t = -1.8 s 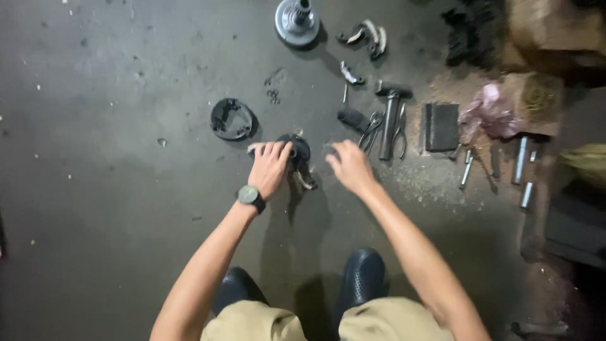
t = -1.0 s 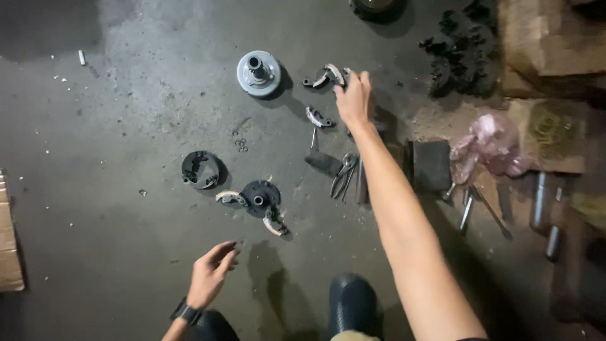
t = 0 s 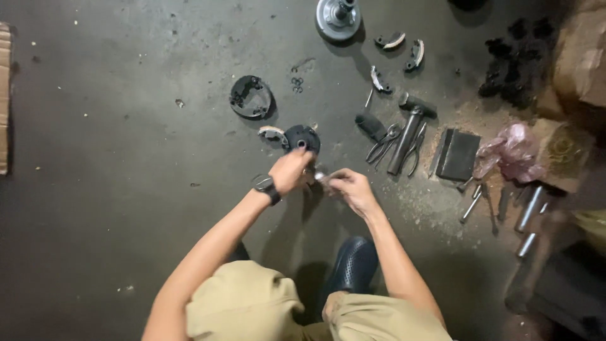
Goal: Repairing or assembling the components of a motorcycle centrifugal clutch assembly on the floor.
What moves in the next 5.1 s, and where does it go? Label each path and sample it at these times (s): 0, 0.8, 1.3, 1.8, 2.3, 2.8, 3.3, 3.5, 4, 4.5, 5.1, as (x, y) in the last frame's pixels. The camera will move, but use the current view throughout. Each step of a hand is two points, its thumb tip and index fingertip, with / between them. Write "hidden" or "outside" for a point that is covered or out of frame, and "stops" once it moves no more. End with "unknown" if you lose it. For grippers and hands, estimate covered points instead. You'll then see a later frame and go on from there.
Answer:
round clutch plate assembly: (301, 142) (292, 158) (290, 158) (292, 152) (297, 155) (295, 156) (295, 154) (295, 154) (298, 160) (264, 183) (290, 161)
clutch shoe with pale lining: (322, 178) (311, 167) (310, 165) (304, 149) (312, 156) (311, 154) (312, 154) (312, 153) (310, 155) hidden hidden
left hand: (307, 172)/(309, 161) (290, 163)/(291, 160) (288, 164)/(291, 160) (289, 160)/(287, 155) (296, 163)/(288, 136) (275, 180)/(276, 166) (285, 176)/(268, 133) (277, 179)/(271, 133) (300, 185)/(309, 141) (220, 179)/(282, 152) (290, 177)/(297, 142)
right hand: (333, 182)/(329, 177) (311, 172)/(311, 152) (314, 174)/(311, 152) (335, 150)/(342, 136) (338, 168)/(344, 146) (323, 170)/(323, 144) (326, 165)/(327, 142) (332, 164)/(334, 145) (345, 169)/(348, 153) (335, 169)/(337, 155) (330, 169)/(329, 159)

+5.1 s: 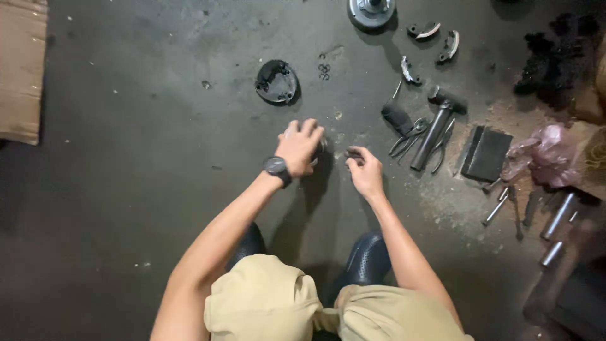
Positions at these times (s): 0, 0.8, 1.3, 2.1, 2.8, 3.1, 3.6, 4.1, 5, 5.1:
worn black clutch shoe: (262, 79) (268, 74) (265, 96) (280, 102) (271, 106) (270, 104) (263, 108) (269, 110) (278, 114) (282, 107)
worn black clutch shoe: (278, 99) (283, 102) (279, 114) (280, 119) (282, 124) (280, 120) (284, 118) (287, 114) (293, 105) (305, 105)
worn black clutch shoe: (289, 72) (290, 76) (285, 92) (288, 97) (286, 100) (286, 100) (303, 89) stops
left hand: (310, 166)/(320, 131) (269, 81)/(266, 67) (264, 104)/(265, 86) (282, 108)/(276, 98) (273, 116)/(276, 107) (272, 114)/(270, 105) (265, 119)/(268, 113) (279, 123)/(288, 96) (283, 119)/(279, 112) (277, 118)/(273, 101)
right hand: (350, 161)/(350, 150) (291, 85)/(299, 76) (294, 106)/(295, 96) (306, 96)/(303, 72) (290, 114)/(286, 94) (290, 105)/(287, 93) (306, 92)/(313, 93) (294, 115)/(294, 101) (297, 114)/(301, 100) (304, 111)/(311, 99)

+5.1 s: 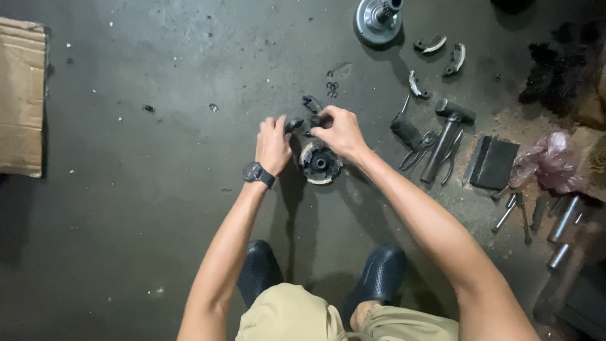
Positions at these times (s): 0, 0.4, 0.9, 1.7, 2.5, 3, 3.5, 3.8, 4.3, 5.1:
worn black clutch shoe: (293, 125) (295, 119) (295, 121) (296, 123) (265, 120) stops
worn black clutch shoe: (315, 122) hidden hidden hidden (291, 125) stops
worn black clutch shoe: (312, 103) (312, 103) (312, 103) (312, 103) (312, 103) (314, 105) (316, 107) (321, 115) (331, 126) (321, 136)
small dark spring: (149, 108) (149, 108) (149, 108) (149, 108) (145, 103) (258, 115) (344, 125) stops
left hand: (287, 136)/(283, 118) (298, 125)/(303, 126) (299, 130)/(301, 128) (307, 136)/(301, 127) (159, 108)/(155, 99) (324, 116)/(328, 107) (306, 112)/(311, 101) (325, 128)/(318, 117) (329, 135)/(326, 123) (322, 139)/(320, 127)
right hand: (315, 130)/(322, 116) (316, 126)/(316, 124) (320, 135)/(318, 134) (320, 134)/(316, 129) (365, 118)/(365, 105) (357, 108)/(356, 100) (361, 124)/(359, 114) (335, 136)/(329, 129) (345, 141)/(338, 138) (383, 135)/(385, 128)

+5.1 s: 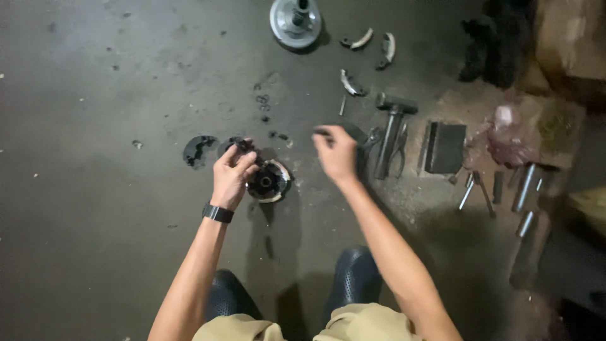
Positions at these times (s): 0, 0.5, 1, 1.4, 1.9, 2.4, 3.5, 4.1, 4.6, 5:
worn black clutch shoe: (248, 152) (254, 159) (256, 174) (256, 176) (258, 177) (258, 175) (240, 180) (232, 183) (264, 227) (201, 190)
curved-handle metal pliers: (369, 145) (369, 145) (369, 145) (359, 158) (348, 154) stops
thin metal rod: hidden hidden hidden hidden (360, 156) (351, 173) (320, 164) (269, 183) (287, 208) (295, 180)
left hand: (253, 154)/(251, 140) (257, 164)/(256, 149) (259, 176)/(259, 158) (258, 178)/(257, 159) (260, 177)/(259, 160) (258, 173)/(259, 157) (246, 173)/(246, 147) (245, 175)/(244, 148) (269, 224)/(276, 202) (215, 180)/(209, 167)
right hand: (318, 137)/(319, 128) (367, 153)/(374, 154) (365, 145)/(370, 148) (356, 161)/(363, 164) (346, 169)/(356, 169) (348, 176)/(357, 179) (321, 172)/(317, 156) (296, 190)/(286, 180) (275, 231)/(288, 221) (297, 147)/(307, 139)

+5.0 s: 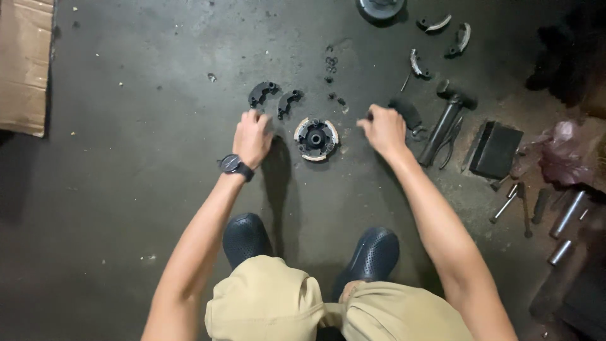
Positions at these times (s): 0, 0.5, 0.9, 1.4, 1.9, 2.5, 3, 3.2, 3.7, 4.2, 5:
worn black clutch shoe: (262, 92) (262, 92) (262, 92) (262, 92) (277, 90) (305, 121) (290, 135) (275, 119) (247, 117) (241, 128) (242, 124)
worn black clutch shoe: (288, 101) (292, 104) (288, 122) (265, 123) (261, 121) (254, 118) (254, 118) (254, 118) (254, 118) (243, 116) (228, 113)
worn black clutch shoe: (266, 133) (262, 135) (257, 138) (257, 138) (257, 138) (257, 138) (257, 138) (257, 138) (257, 138) (212, 129) (179, 110)
thin metal rod: (352, 148) (367, 121) (324, 127) (342, 129) (344, 126) (324, 131) (370, 173) (373, 176) (379, 182) (385, 187) (385, 187)
left hand: (271, 135)/(269, 121) (287, 116)/(286, 110) (294, 129)/(299, 105) (261, 128)/(250, 121) (277, 101)/(278, 90) (306, 134)/(308, 120) (301, 152)/(302, 133) (278, 129)/(277, 114) (247, 124)/(244, 108) (241, 132)/(230, 109) (223, 148)/(220, 139)
right hand: (357, 121)/(368, 115) (369, 123)/(370, 113) (330, 131)/(329, 123) (343, 132)/(341, 125) (346, 131)/(346, 123) (324, 135)/(325, 130) (319, 189)/(329, 182) (364, 125)/(372, 121) (354, 140)/(357, 130) (269, 152)/(259, 138) (252, 130)/(245, 113)

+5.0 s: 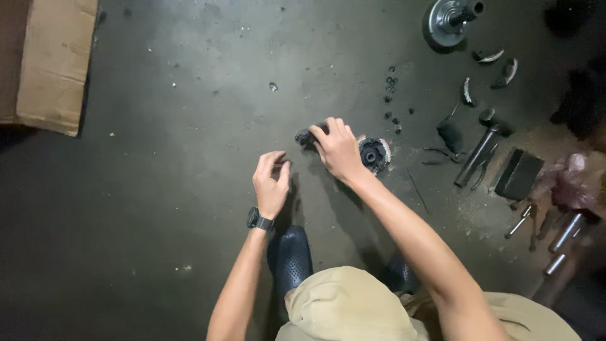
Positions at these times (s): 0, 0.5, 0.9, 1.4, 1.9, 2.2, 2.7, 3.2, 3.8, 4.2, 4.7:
round clutch plate assembly: (372, 155) (372, 155) (372, 155) (372, 155) (372, 155) (370, 158) (364, 164) stops
worn black clutch shoe: (307, 138) (413, 145) (490, 150) (565, 95) hidden hidden hidden hidden hidden hidden hidden
worn black clutch shoe: (312, 134) (439, 146) (527, 155) (584, 96) hidden hidden hidden hidden hidden hidden hidden
worn black clutch shoe: (305, 141) (461, 153) (566, 161) outside hidden hidden hidden hidden hidden hidden hidden
small black rubber damper: (398, 131) (398, 131) (398, 131) (398, 131) (398, 131) (398, 131) (398, 131) (398, 131) (376, 160) hidden hidden
left hand: (286, 163)/(283, 153) (350, 138)/(353, 128) (416, 180)/(418, 174) (344, 183)/(344, 176) (375, 171)/(372, 159) (366, 181)/(362, 138) (365, 189)/(358, 146) (362, 188)/(356, 147) stops
right hand: (315, 145)/(311, 129) (336, 139)/(333, 133) (485, 157)/(487, 145) (549, 99)/(544, 96) (580, 98)/(592, 86) (397, 155)/(403, 140) (380, 153)/(397, 146) (394, 135)/(397, 128) (376, 164)/(378, 159) stops

